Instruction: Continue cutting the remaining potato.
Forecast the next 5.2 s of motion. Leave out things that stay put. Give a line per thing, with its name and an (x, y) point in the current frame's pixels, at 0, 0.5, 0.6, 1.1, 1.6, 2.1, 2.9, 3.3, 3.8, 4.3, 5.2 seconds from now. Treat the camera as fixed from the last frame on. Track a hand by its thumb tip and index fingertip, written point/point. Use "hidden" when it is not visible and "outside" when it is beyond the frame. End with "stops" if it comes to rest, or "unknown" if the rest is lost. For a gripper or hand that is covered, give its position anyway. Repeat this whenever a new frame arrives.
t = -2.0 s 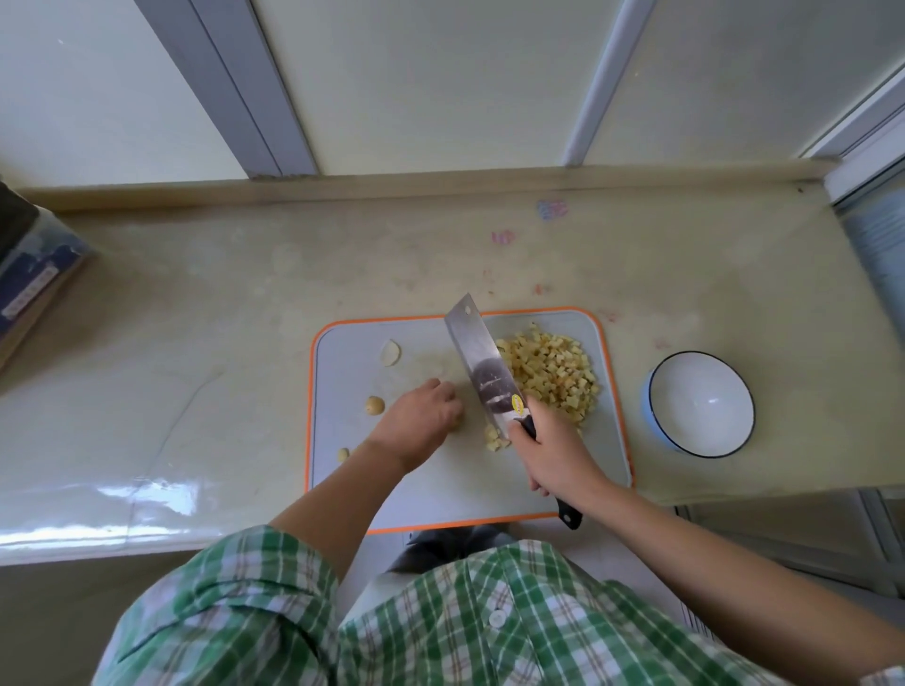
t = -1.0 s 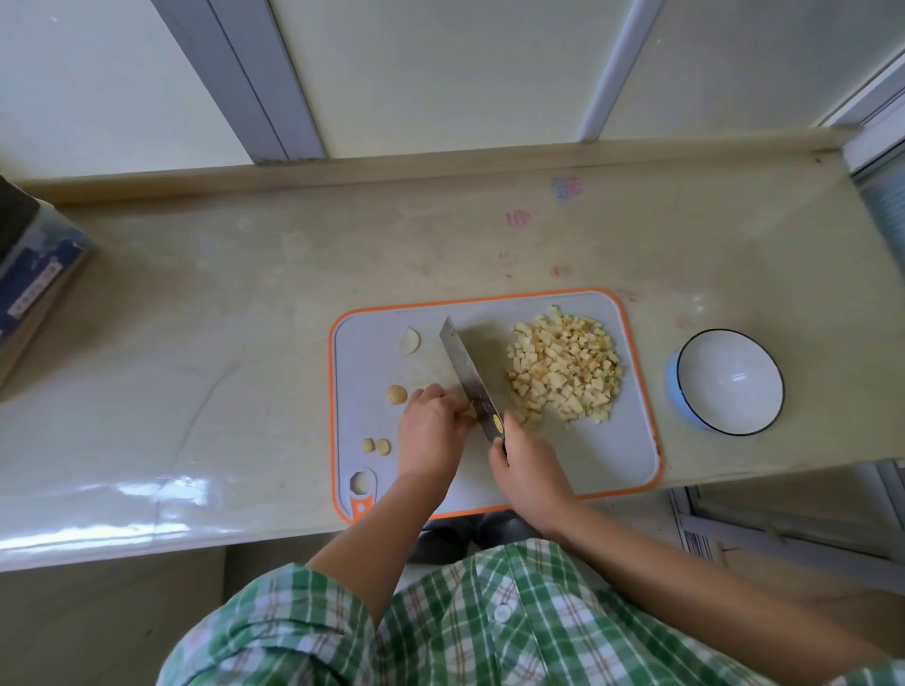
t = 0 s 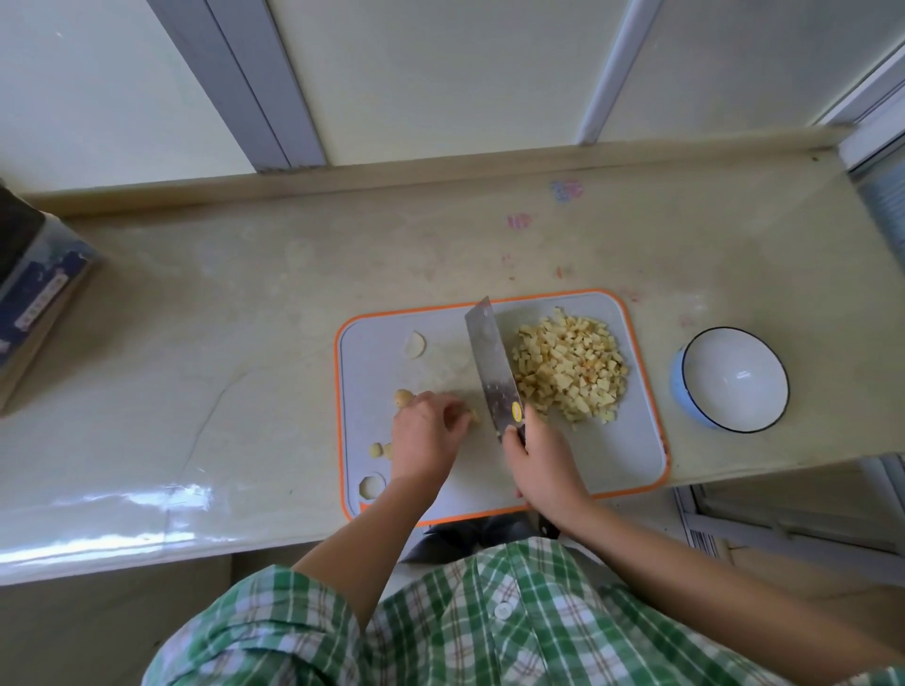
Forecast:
cleaver with black handle: (502, 389) (534, 389) (530, 380) (515, 365) (505, 382) (498, 390) (478, 387) (467, 383) (519, 361) (510, 380) (475, 380)
pale oval potato slice: (414, 345) (414, 345) (414, 345) (434, 355) (463, 392) (468, 402) (456, 407) (458, 409) (471, 392) (466, 401) (465, 411)
left hand: (461, 412)/(462, 407) (417, 390)/(419, 382) (407, 368)/(407, 351) (435, 355)/(425, 351) (469, 393)/(453, 382) (468, 428)/(461, 418) (456, 412)/(451, 425) (455, 416)/(451, 430) (445, 420)/(473, 397) (468, 392)/(458, 391) (467, 403)/(463, 406)
right hand: (510, 425)/(509, 433) (539, 416)/(534, 415) (536, 410)/(535, 415) (525, 397)/(523, 391) (525, 412)/(535, 423) (516, 424)/(522, 435) (493, 418)/(494, 425) (485, 417)/(484, 416) (528, 391)/(525, 396) (521, 409)/(516, 403) (491, 410)/(491, 409)

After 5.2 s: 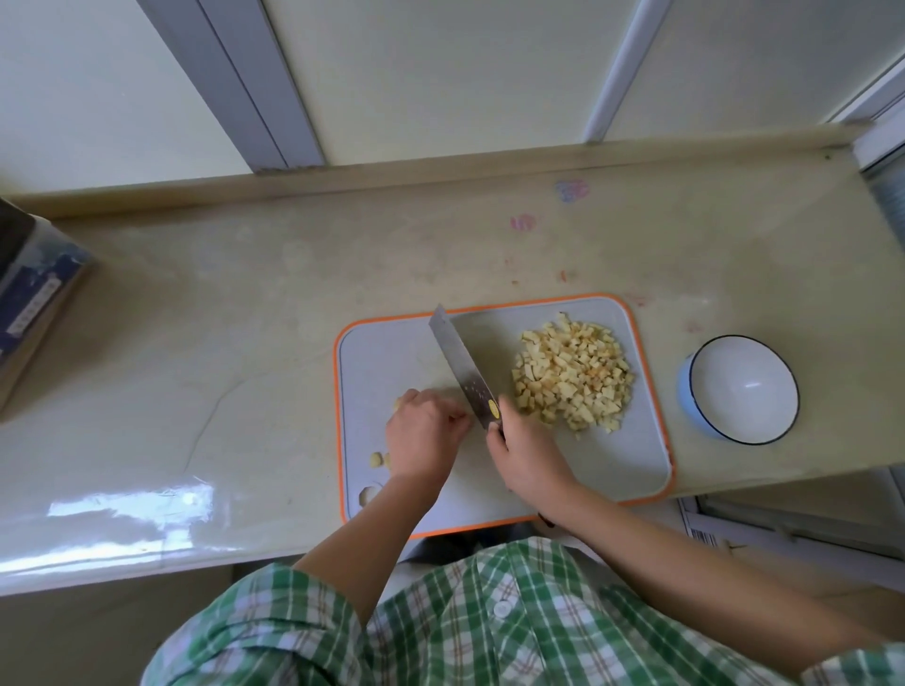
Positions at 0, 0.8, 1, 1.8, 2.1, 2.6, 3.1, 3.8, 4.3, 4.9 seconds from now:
cleaver with black handle: (477, 389) (483, 382) (462, 396) (491, 386) (486, 388) (498, 388) (514, 387) (493, 417) (487, 416) (485, 418)
small potato slice: (376, 458) (376, 458) (377, 458) (379, 458) (380, 458) (391, 451) (469, 430) (472, 433) (474, 432) hidden
left hand: (468, 412)/(465, 414) (452, 429)/(449, 438) (425, 422)/(423, 418) (390, 473)/(373, 451) (393, 471)/(380, 468) (396, 459)/(387, 467) (478, 426)/(476, 430) (467, 429)/(467, 426) (469, 429)/(466, 431) (434, 430)/(427, 422)
right hand: (493, 420)/(493, 419) (496, 412)/(501, 420) (478, 429)/(483, 438) (510, 417)/(515, 424) (505, 418)/(513, 425) (515, 419)/(523, 425) (531, 418)/(537, 425) (517, 451)/(526, 459) (509, 452)/(513, 459) (507, 448)/(516, 457)

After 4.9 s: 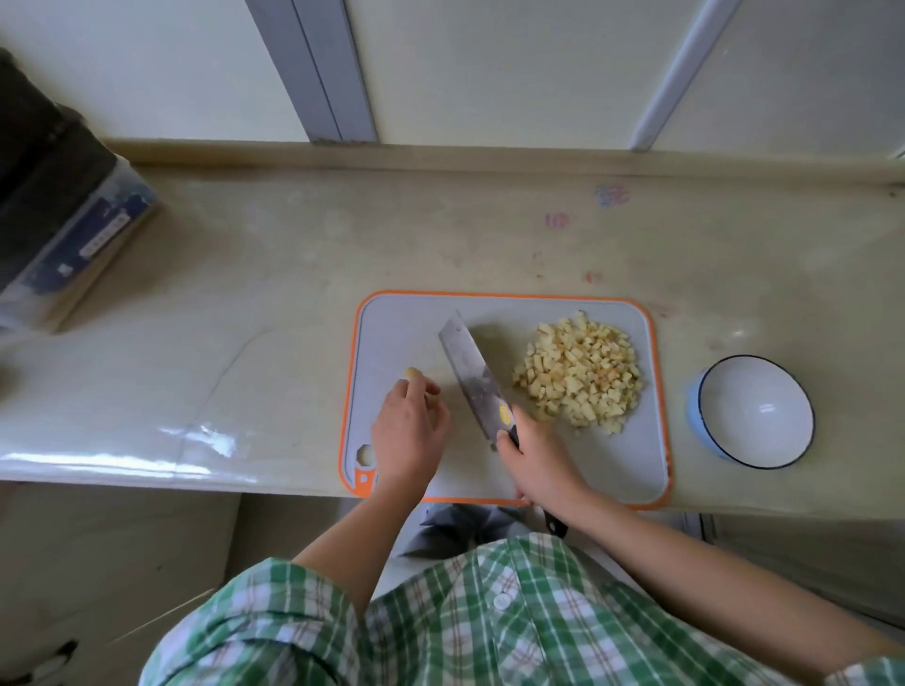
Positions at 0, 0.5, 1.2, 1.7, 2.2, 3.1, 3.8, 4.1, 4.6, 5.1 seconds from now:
cleaver with black handle: (486, 397) (511, 383) (519, 381) (506, 387) (488, 397) (509, 393) (495, 394) (500, 381) (535, 376) (524, 381)
small potato slice: hidden (406, 414) (452, 415) (485, 415) (483, 416) (488, 417) (489, 414) (488, 412) hidden hidden
left hand: (436, 401)/(432, 393) (403, 413)/(397, 410) (416, 398)/(415, 408) (474, 406)/(477, 409) (479, 408)/(480, 407) (487, 408)/(478, 406) (481, 403)/(478, 404) (466, 408)/(463, 405) (417, 397)/(406, 364) (419, 384)/(406, 379)
right hand: (503, 429)/(511, 439) (522, 411)/(524, 420) (529, 411)/(531, 418) (524, 419)/(531, 431) (510, 431)/(509, 427) (528, 421)/(535, 433) (519, 424)/(523, 428) (516, 410)/(521, 421) (544, 408)/(546, 412) (536, 411)/(538, 416)

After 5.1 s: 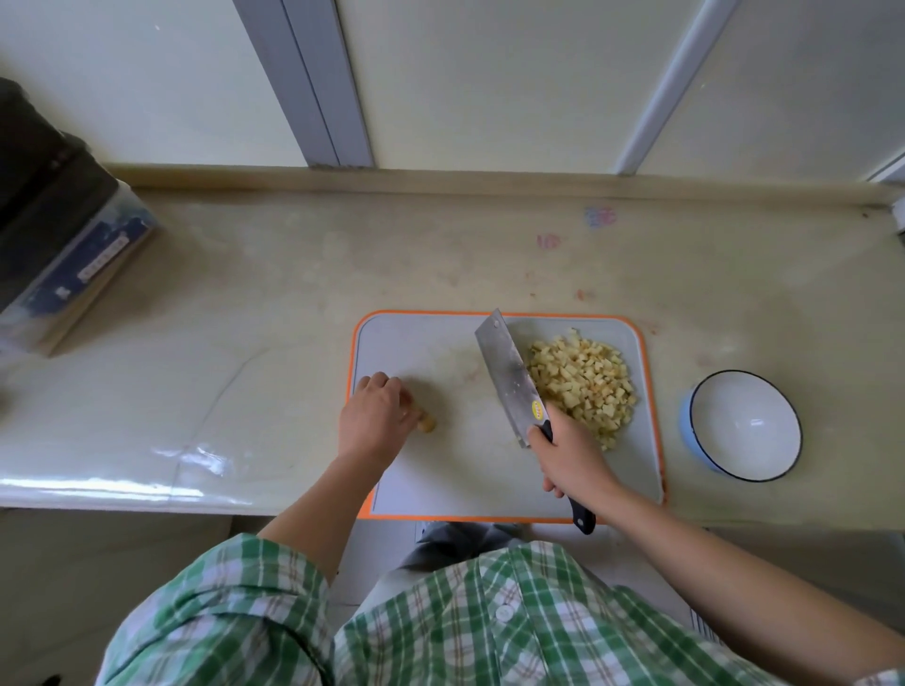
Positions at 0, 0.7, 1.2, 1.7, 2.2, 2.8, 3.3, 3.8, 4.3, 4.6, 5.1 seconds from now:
cleaver with black handle: (520, 397) (517, 406) (523, 404) (521, 406) (514, 407) (510, 408) (506, 397) (491, 408) (487, 406) (486, 408) (498, 374)
round potato end piece: (406, 400) (470, 419) (479, 407) (491, 407) (492, 411) hidden hidden hidden hidden hidden (478, 410)
round potato end piece: (426, 421) (474, 430) (483, 416) (497, 415) hidden hidden hidden hidden hidden hidden hidden
left hand: (416, 402)/(404, 397) (477, 441)/(468, 421) (482, 423)/(475, 402) (488, 430)/(477, 423) (489, 428)/(487, 425) (484, 423)/(480, 424) (487, 416)/(482, 412) (474, 426)/(471, 425) (466, 423)/(466, 421) (465, 421)/(468, 420) (468, 431)/(467, 412)
right hand: (533, 428)/(534, 432) (532, 434)/(532, 439) (540, 436)/(549, 448) (537, 437)/(547, 451) (536, 438)/(540, 442) (530, 440)/(535, 444) (522, 427)/(527, 435) (516, 439)/(520, 445) (511, 434)/(516, 442) (510, 436)/(516, 443) (515, 405)/(525, 416)

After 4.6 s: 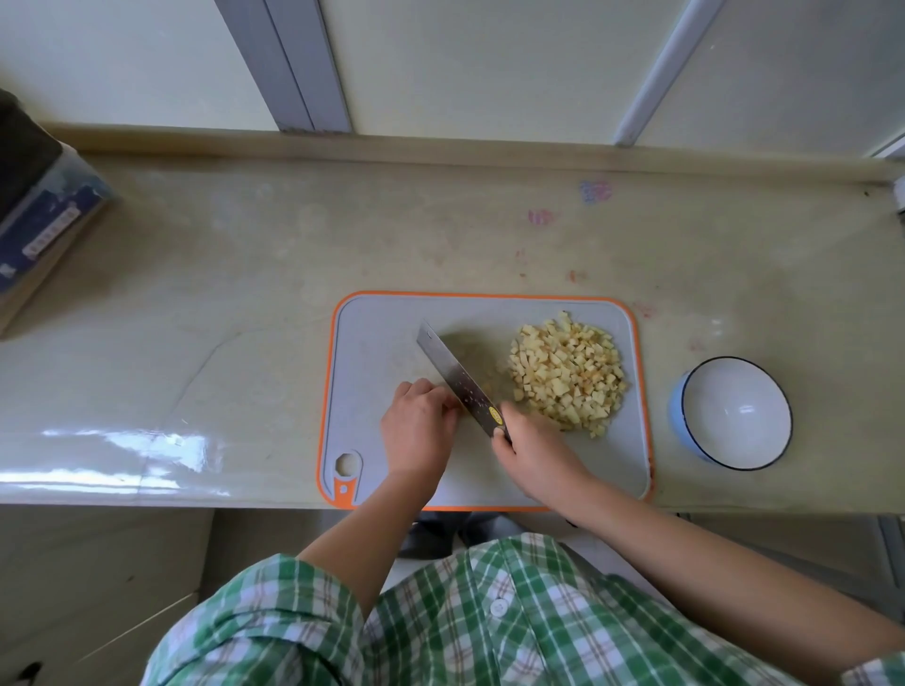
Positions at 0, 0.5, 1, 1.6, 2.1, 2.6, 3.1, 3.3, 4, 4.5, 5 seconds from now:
cleaver with black handle: (472, 396) (486, 362) (529, 376) (502, 383) (503, 387) (495, 398) (488, 392) (490, 389) (475, 398) (501, 378) (528, 387)
right hand: (498, 425)/(504, 433) (503, 394)/(513, 406) (545, 409)/(541, 400) (520, 416)/(532, 431) (519, 420)/(528, 436) (509, 432)/(520, 449) (500, 428)/(504, 441) (501, 423)/(509, 440) (488, 435)/(491, 440) (508, 409)/(509, 417) (536, 412)/(537, 423)

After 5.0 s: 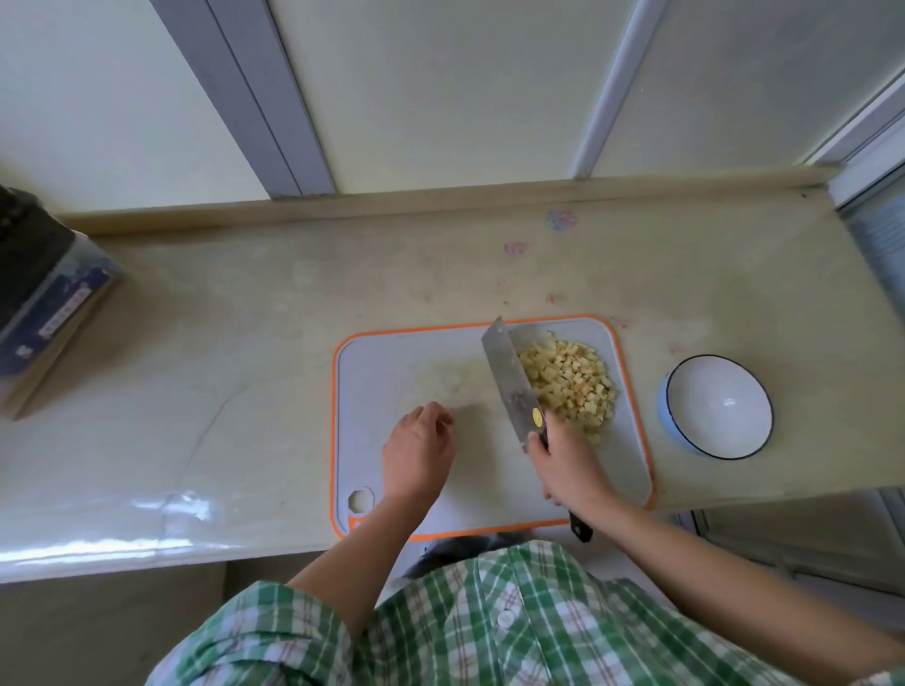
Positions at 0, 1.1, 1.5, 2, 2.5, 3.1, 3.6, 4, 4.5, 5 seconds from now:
cleaver with black handle: (523, 405) (505, 402) (505, 394) (507, 394) (583, 372) (591, 390) (594, 389) (622, 348) (614, 392) (471, 398)
left hand: (444, 426)/(446, 424) (491, 397)/(509, 409) (485, 388)/(508, 399) (488, 375)/(507, 389) (571, 405)/(553, 361) (549, 381)/(525, 342) (515, 402)/(515, 389) (501, 406)/(498, 405) (497, 417)/(499, 403) (450, 394)/(474, 414)
right hand: (534, 427)/(536, 438) (540, 395)/(517, 367) (546, 387)/(525, 361) (548, 411)/(540, 371) (588, 409)/(602, 414) (601, 424)/(626, 433) (610, 417)/(617, 423) (633, 393)/(627, 390) (624, 434)/(619, 411) (505, 445)/(488, 402)

